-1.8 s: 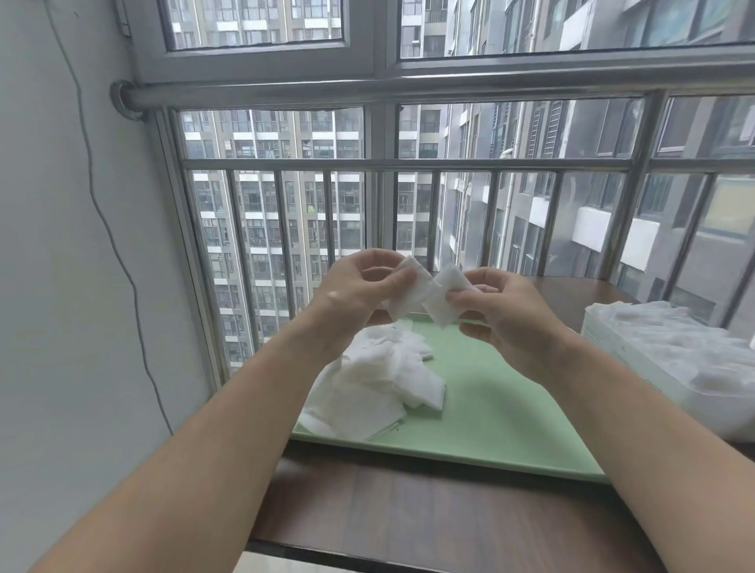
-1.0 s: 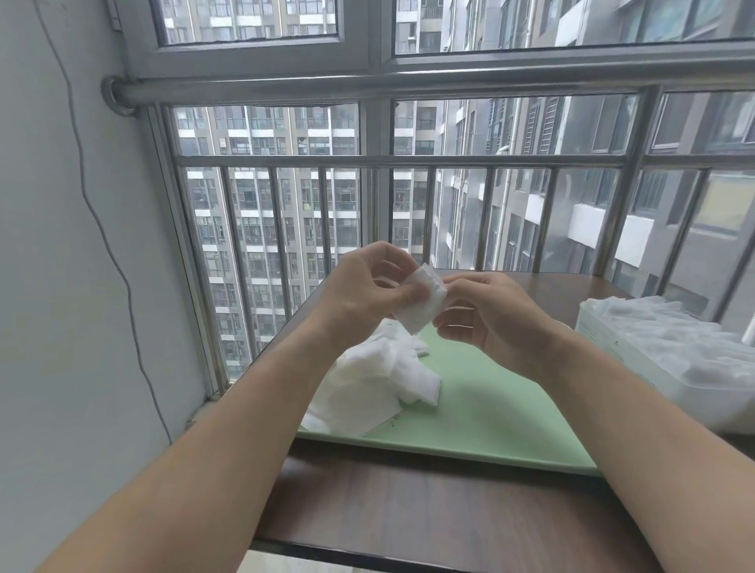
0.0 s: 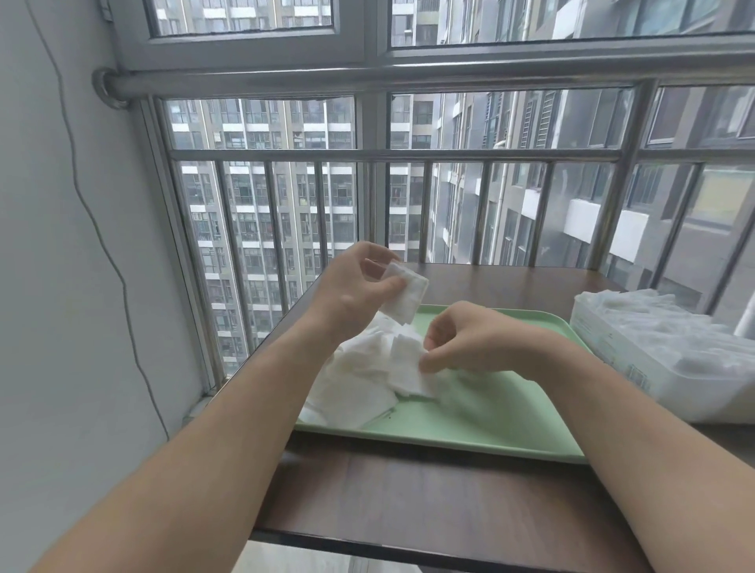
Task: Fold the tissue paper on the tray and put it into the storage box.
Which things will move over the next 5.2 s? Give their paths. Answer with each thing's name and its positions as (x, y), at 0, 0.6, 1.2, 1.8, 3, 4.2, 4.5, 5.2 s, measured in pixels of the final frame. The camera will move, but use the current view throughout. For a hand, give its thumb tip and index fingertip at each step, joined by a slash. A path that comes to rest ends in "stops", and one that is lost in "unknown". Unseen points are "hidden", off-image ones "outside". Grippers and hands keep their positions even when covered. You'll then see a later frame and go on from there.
stack of folded white tissues: (403, 293) (404, 294) (418, 296) (369, 260) (371, 265) (417, 293) (430, 290) (578, 279)
folded white tissue: (409, 367) (423, 302) hidden hidden hidden hidden hidden hidden
folded white tissue: hidden hidden hidden (359, 361) (419, 306) hidden hidden hidden
left hand: (407, 276)/(396, 262) (413, 280)/(413, 280) (421, 286)/(415, 277) (358, 249)/(360, 239) (360, 256)/(360, 245) (411, 262)/(421, 279) (430, 303)/(432, 276) (550, 284)/(539, 252)
right hand: (422, 369)/(432, 363) (426, 297)/(425, 296) (425, 288)/(451, 303) (382, 352)/(360, 364) (423, 294)/(432, 285) (426, 283)/(439, 279) (429, 284)/(435, 266) (580, 271)/(575, 264)

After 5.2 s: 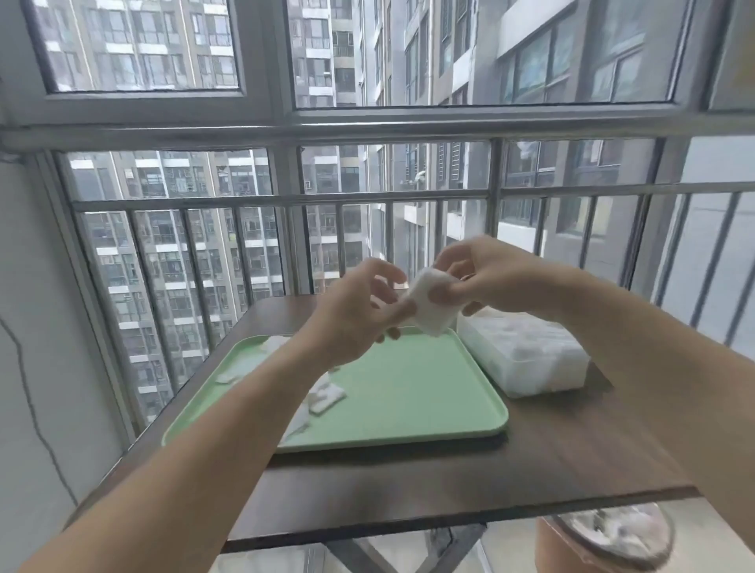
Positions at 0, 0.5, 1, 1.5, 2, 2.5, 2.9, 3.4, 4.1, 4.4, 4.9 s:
stack of folded white tissues: (433, 300) (563, 298) (552, 299) (535, 328) (515, 327) (529, 349) (523, 359) (520, 362) hidden hidden hidden
left hand: (414, 306)/(404, 282) (547, 351)/(513, 298) (526, 364)/(505, 284) (531, 368)/(510, 303) (503, 361)/(498, 310) (501, 359)/(471, 310) (501, 358)/(469, 312) (516, 353)/(486, 334) (329, 325)/(333, 320) (274, 333)/(289, 329) (287, 314)/(304, 310)
right hand: (433, 294)/(431, 289) (571, 300)/(565, 285) (557, 302)/(546, 284) (545, 324)/(520, 319) (522, 325)/(507, 321) (537, 346)/(518, 344) (524, 358)/(513, 358) (509, 360)/(523, 350) (366, 351)/(352, 364) (312, 357)/(299, 359) (289, 374)/(289, 361)

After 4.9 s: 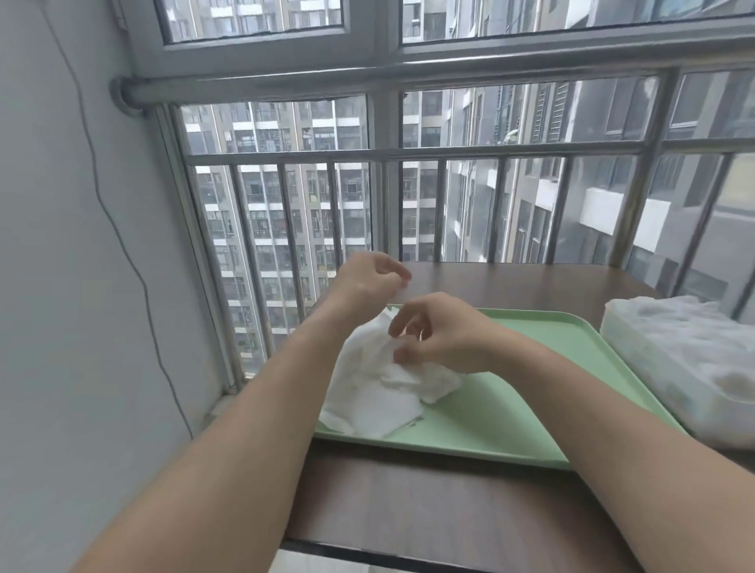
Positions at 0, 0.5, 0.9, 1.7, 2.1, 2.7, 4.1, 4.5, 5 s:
stack of folded white tissues: (413, 366) (432, 313) (423, 310) (436, 299) (425, 298) (409, 285) (415, 284) (411, 284) (398, 285)
folded white tissue: hidden hidden hidden hidden hidden (435, 384) (429, 393) (428, 353) (463, 311)
left hand: (390, 283)/(410, 281) (421, 306)/(418, 292) (405, 281)/(399, 279) (437, 296)/(428, 281) (436, 293)/(439, 265) (404, 280)/(403, 271) (414, 286)/(411, 271) (410, 286)/(410, 273) (398, 288)/(397, 277)
right hand: (392, 352)/(391, 337) (430, 303)/(436, 275) (433, 325)/(427, 301) (438, 305)/(437, 292) (446, 305)/(427, 288) (483, 261)/(478, 255) (428, 394)/(449, 377) (432, 360)/(436, 350) (472, 299)/(474, 279)

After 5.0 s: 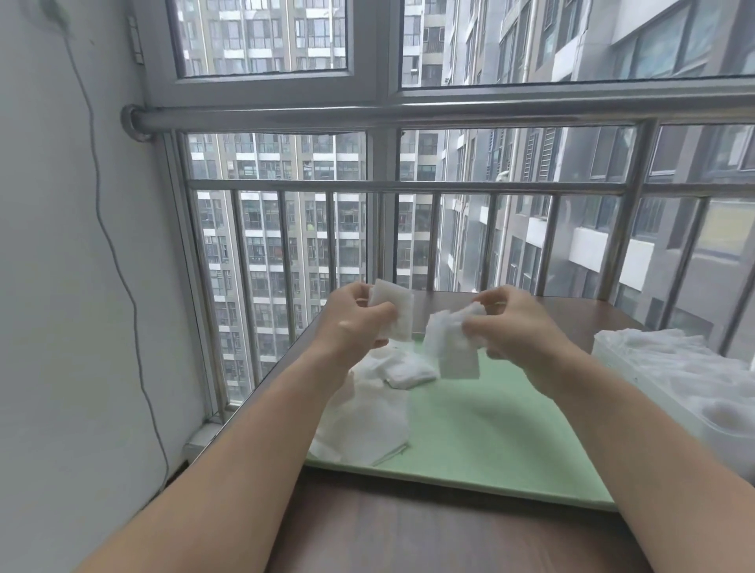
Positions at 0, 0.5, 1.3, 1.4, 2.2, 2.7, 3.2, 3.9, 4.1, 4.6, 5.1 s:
stack of folded white tissues: (392, 310) (412, 322) (426, 319) (426, 319) (438, 324) (453, 311) (622, 329) outside outside outside (738, 403)
folded white tissue: (455, 338) (447, 316) (479, 283) (484, 276) hidden hidden hidden hidden hidden hidden hidden
left hand: (392, 312)/(391, 301) (428, 321)/(429, 314) (431, 323)/(433, 306) (431, 321)/(431, 305) (438, 336)/(447, 318) (457, 314)/(473, 306) (622, 351)/(611, 320) outside/(692, 344) (700, 419)/(652, 339) (736, 443)/(676, 342) (693, 421)/(661, 337)
right hand: (464, 326)/(467, 306) (457, 312)/(439, 295) (485, 275)/(488, 273) (493, 263)/(484, 262) (434, 316)/(447, 303) (447, 294)/(469, 285) (618, 315)/(617, 324) outside/(750, 321) outside outside/(746, 358) (754, 426)/(720, 397)

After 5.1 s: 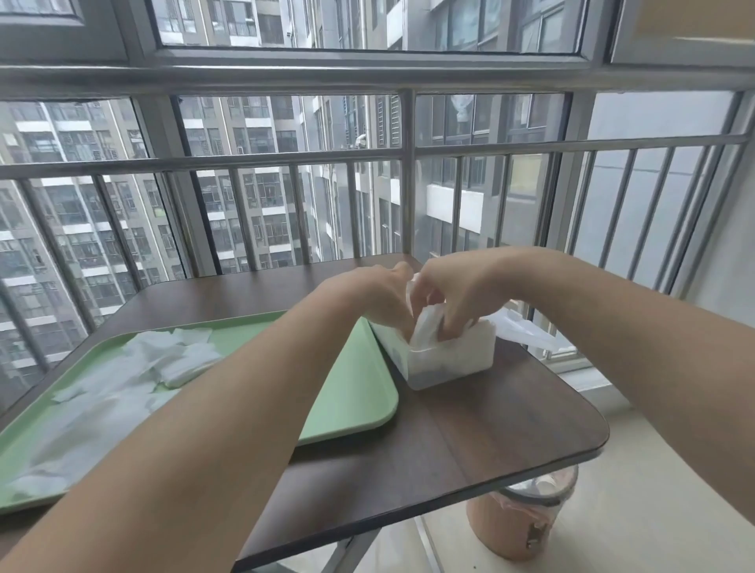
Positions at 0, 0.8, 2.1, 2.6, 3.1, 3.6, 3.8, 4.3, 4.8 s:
stack of folded white tissues: (427, 325) (419, 342) (415, 343) (413, 342) hidden hidden hidden hidden hidden
folded white tissue: (210, 388) (210, 388) (210, 388) (210, 388) (210, 388) (210, 388) (210, 387) (251, 327) (246, 302)
stack of folded white tissues: (189, 365) (189, 365) (189, 365) (189, 365) (189, 365) (189, 365) (189, 365) (192, 364) (193, 316)
left hand: (421, 343)/(411, 281) (418, 333)/(406, 284) (412, 330)/(398, 279) (423, 321)/(400, 277) (302, 305)/(277, 324) (151, 334)/(168, 332) (161, 329)/(185, 321) (194, 368)/(214, 317) (206, 322)/(212, 306)
right hand: (438, 339)/(417, 324) (423, 342)/(415, 338) (407, 368)/(441, 352) (418, 333)/(413, 337) (300, 314)/(308, 316) (194, 382)/(245, 373) (195, 395)/(236, 382) (246, 343)/(250, 308) (251, 299)/(242, 299)

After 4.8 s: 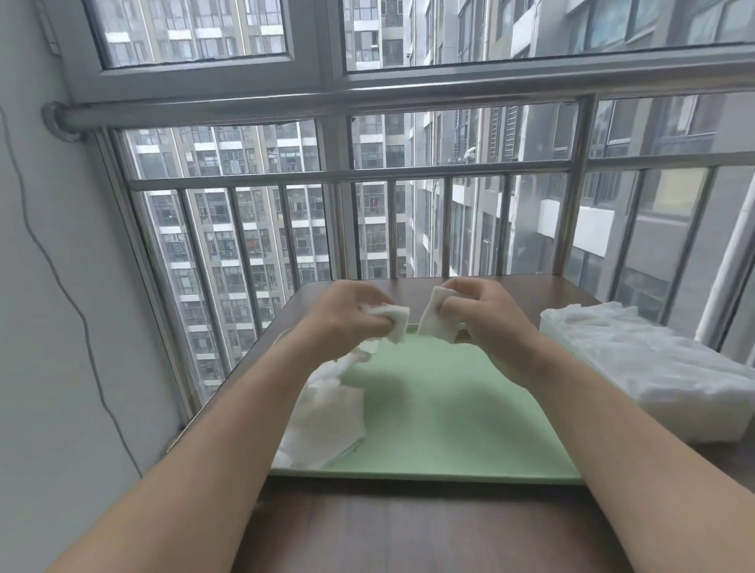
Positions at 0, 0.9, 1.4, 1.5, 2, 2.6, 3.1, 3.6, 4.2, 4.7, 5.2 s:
folded white tissue: (440, 314) (405, 318) hidden hidden hidden hidden hidden hidden hidden hidden hidden
stack of folded white tissues: (388, 321) (396, 316) (344, 300) (330, 297) (328, 298) (354, 313) (360, 315) (388, 329) (340, 295) (283, 315) (317, 322)
folded white tissue: hidden (357, 368) (357, 368) (357, 368) (359, 367) (396, 336) (393, 321) (400, 329) hidden hidden hidden
folded white tissue: hidden hidden hidden hidden hidden hidden hidden hidden (282, 403) (282, 403) (375, 321)
left hand: (391, 327)/(399, 313) (379, 279)/(407, 292) (349, 295)/(348, 277) (336, 291)/(335, 273) (337, 294)/(320, 280) (359, 314)/(360, 302) (390, 321)/(377, 306) (399, 321)/(406, 316) (348, 300)/(357, 288) (291, 312)/(298, 307) (329, 327)/(328, 305)
right hand: (439, 311)/(432, 310) (408, 317)/(416, 301) (420, 314)/(424, 321) (401, 339)/(402, 342) (358, 363)/(376, 365) (395, 335)/(398, 326) (397, 306)/(391, 307) (393, 320)/(396, 316) (393, 310)/(394, 321) (321, 385)/(281, 398) (374, 314)/(380, 296)

